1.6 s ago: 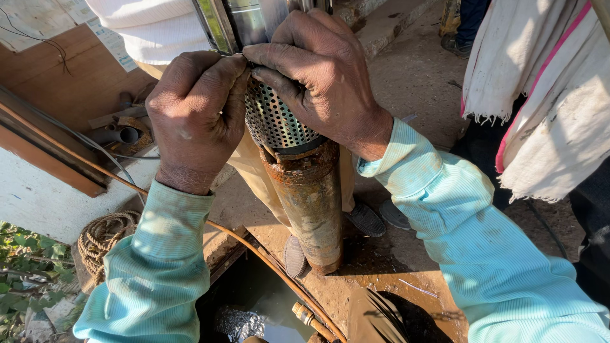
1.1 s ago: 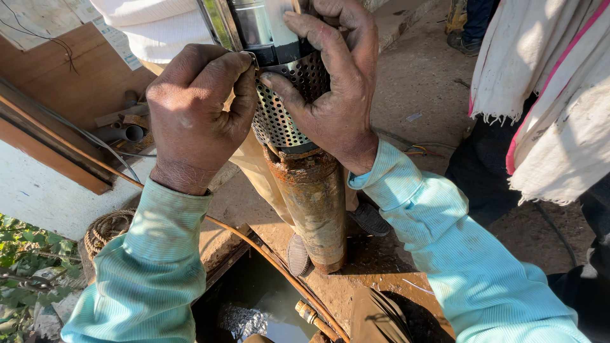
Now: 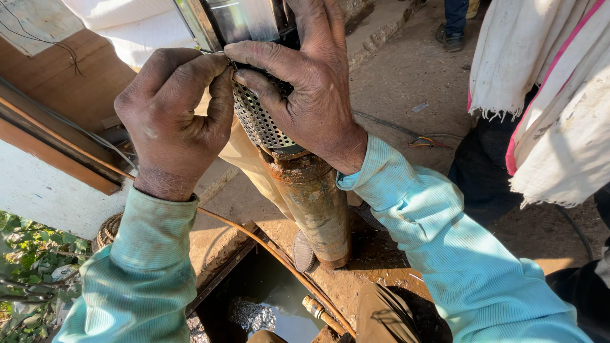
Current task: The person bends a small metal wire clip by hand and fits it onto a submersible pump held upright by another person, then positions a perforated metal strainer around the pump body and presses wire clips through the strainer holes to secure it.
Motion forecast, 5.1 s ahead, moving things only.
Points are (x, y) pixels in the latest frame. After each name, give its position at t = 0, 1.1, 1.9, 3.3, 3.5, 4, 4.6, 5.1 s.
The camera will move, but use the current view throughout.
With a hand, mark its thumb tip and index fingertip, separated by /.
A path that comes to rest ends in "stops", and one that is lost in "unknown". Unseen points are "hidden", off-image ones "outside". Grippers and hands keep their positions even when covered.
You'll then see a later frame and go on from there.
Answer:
small bent metal wire clip: (225, 55) (232, 58) hidden hidden (209, 57) (199, 61) (216, 55) hidden
left hand: (223, 70)/(220, 68) (231, 74)/(226, 59) (236, 77)/(230, 65) (238, 79)/(220, 61) (221, 83)/(204, 71) (221, 88)/(197, 76) (227, 81)/(209, 70) (228, 82)/(209, 65)
right hand: (237, 75)/(231, 45) (241, 67)/(243, 23) (244, 54)/outside (242, 71)/(235, 43) (250, 72)/(249, 45) (263, 64)/(261, 34) (254, 67)/(256, 40) (254, 65)/(251, 37)

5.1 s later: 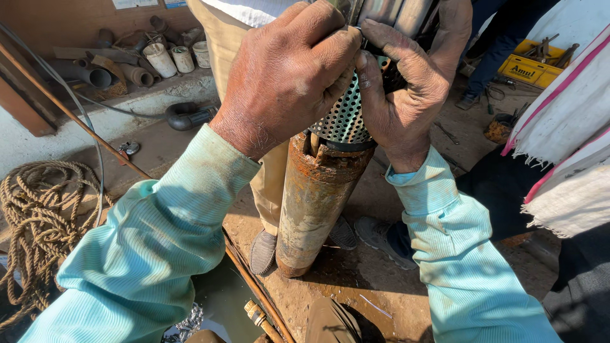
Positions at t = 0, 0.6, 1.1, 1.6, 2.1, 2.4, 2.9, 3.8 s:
left hand: (349, 64)/(348, 41) (343, 63)/(341, 53) (351, 62)/(343, 48) (341, 65)/(343, 48) (343, 70)/(347, 46) stops

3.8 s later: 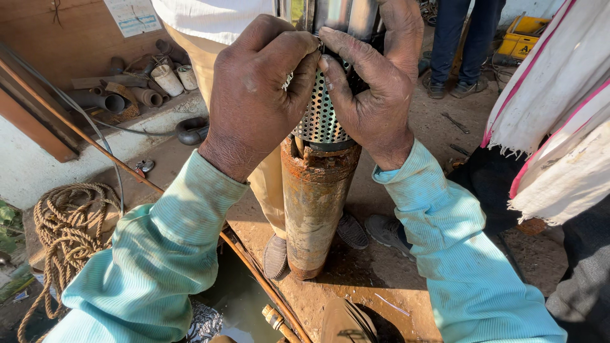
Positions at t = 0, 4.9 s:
left hand: (313, 58)/(311, 47) (292, 86)/(298, 79)
right hand: (319, 63)/(327, 36) (354, 76)/(368, 51)

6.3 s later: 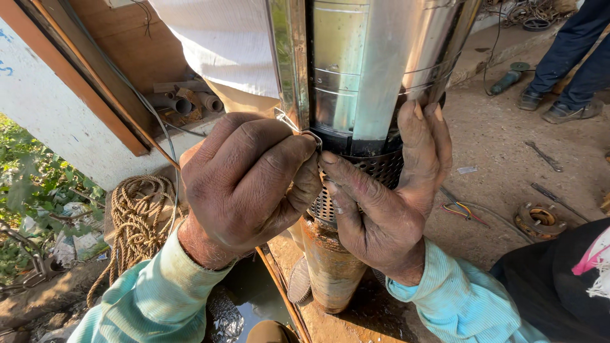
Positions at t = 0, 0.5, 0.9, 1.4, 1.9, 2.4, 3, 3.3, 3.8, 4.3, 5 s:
small bent metal wire clip: (301, 130) (299, 127) (297, 127) (295, 127) (299, 129) (300, 131) (318, 135) (324, 136) (295, 112) stops
left hand: (323, 155)/(307, 136) (317, 163)/(313, 138) (319, 168)/(313, 137) (318, 168)/(315, 139) (316, 165)/(311, 140) (315, 161)/(306, 143) (318, 155)/(307, 139) (317, 150)/(302, 142) (319, 243)/(321, 236) (327, 273)/(332, 270) (289, 185)/(275, 164)
right hand: (332, 182)/(329, 159) (328, 177)/(329, 153) (330, 180)/(338, 160) (345, 166)/(442, 117) (323, 160)/(446, 99) (324, 152)/(443, 101) (335, 157)/(340, 128) (343, 150)/(345, 124) (350, 138)/(357, 108) (382, 132)/(401, 105) (370, 147)/(386, 104)

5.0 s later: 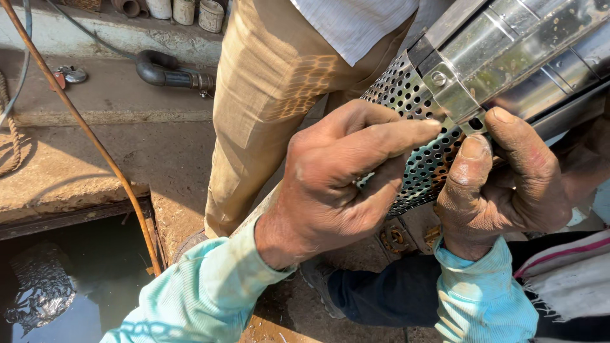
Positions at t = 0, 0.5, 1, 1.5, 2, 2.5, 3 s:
small bent metal wire clip: (459, 84) (455, 79) (466, 93) (466, 93) (463, 91) (468, 93) (472, 96)
left hand: (393, 158)/(421, 131) (429, 149)/(466, 105) (442, 122)/(451, 95) (442, 105)/(453, 88) (430, 108)/(448, 89) (453, 147)/(468, 125) (459, 143)/(474, 128)
right hand: (466, 152)/(502, 121) (475, 143)/(506, 121) (469, 138)/(497, 117) (469, 145)/(496, 126) (449, 148)/(478, 127) (432, 150)/(461, 120) (428, 156)/(453, 127)

